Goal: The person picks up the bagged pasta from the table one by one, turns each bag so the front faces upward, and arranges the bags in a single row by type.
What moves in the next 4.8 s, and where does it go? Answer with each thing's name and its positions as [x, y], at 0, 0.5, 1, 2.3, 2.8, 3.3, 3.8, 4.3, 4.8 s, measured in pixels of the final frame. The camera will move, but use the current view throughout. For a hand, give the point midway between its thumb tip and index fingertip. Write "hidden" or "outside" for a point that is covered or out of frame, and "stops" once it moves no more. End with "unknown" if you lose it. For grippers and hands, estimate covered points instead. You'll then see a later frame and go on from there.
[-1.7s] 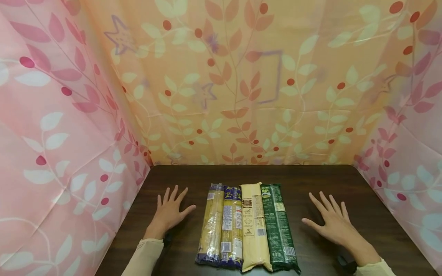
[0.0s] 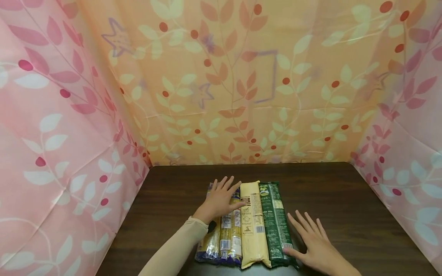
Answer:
green and red pasta bag: [276, 221] [276, 221] [276, 221] [276, 221] [276, 221] [277, 219] [279, 217] [278, 214] [276, 208]
right hand: [285, 231] [285, 238] [284, 245] [282, 246] [282, 245] [281, 243] [283, 238] [282, 237] [283, 232]

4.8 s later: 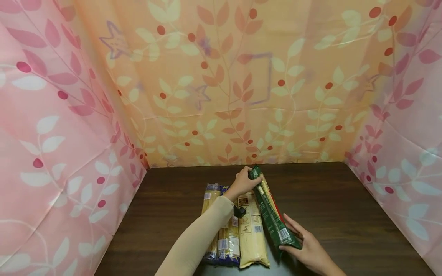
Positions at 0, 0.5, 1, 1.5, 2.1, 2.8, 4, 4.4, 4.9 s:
green and red pasta bag: [273, 207] [270, 203] [266, 204] [266, 206] [270, 209] [278, 209] [287, 208] stops
left hand: [258, 174] [253, 172] [248, 166] [251, 170] [254, 173] [264, 176] [273, 181] [272, 181] [260, 182]
right hand: [280, 231] [280, 228] [277, 229] [278, 232] [284, 232] [287, 231] [294, 228] [294, 228] [290, 233]

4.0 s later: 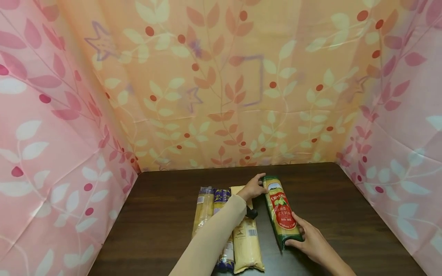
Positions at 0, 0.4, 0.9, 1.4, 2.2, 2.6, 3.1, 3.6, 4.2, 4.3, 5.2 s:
pale yellow pasta bag: [246, 227] [246, 227] [246, 227] [246, 227] [246, 227] [244, 226] [245, 227] [246, 226] [247, 217] [248, 216] [249, 212]
left hand: [267, 183] [266, 183] [253, 185] [248, 192] [248, 194] [248, 195] [248, 195] [247, 191] [245, 180] [245, 178] [240, 174]
right hand: [288, 230] [288, 230] [284, 236] [264, 240] [253, 258] [253, 256] [251, 256] [250, 254] [254, 243] [254, 240] [256, 234]

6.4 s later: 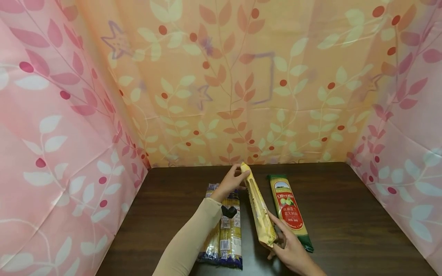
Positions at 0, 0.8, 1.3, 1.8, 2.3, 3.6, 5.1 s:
left hand: [248, 169] [245, 173] [246, 176] [249, 178] [251, 180] [249, 180] [236, 194]
right hand: [266, 228] [267, 229] [268, 231] [267, 231] [266, 228] [265, 231] [235, 252]

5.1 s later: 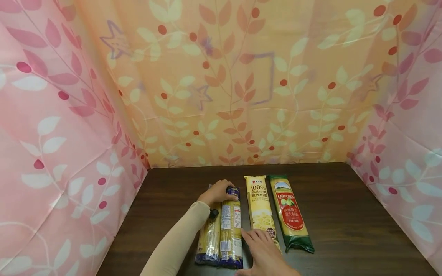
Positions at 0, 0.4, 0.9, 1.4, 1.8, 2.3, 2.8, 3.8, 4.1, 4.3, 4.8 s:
clear spaghetti bag with dark blue ends and printed label: [231, 225] [231, 225] [231, 225] [232, 225] [234, 221] [237, 214] [238, 210] [242, 207] stops
left hand: [236, 195] [236, 195] [236, 195] [237, 191] [238, 183] [236, 178] [234, 174] [235, 170] stops
right hand: [236, 254] [234, 253] [233, 253] [233, 252] [234, 242] [241, 236] [245, 231] [246, 227] [248, 226] [248, 227] [244, 227]

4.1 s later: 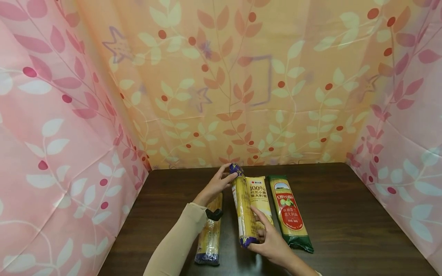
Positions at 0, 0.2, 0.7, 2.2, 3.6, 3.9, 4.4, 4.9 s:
clear spaghetti bag with dark blue ends and printed label: [243, 205] [244, 205] [241, 207] [235, 211] stops
left hand: [234, 169] [233, 168] [231, 169] [229, 183] [219, 187] [218, 190] [218, 193] [218, 194]
right hand: [247, 226] [247, 226] [243, 226] [234, 231] [231, 236] [227, 242] [214, 249] [211, 250]

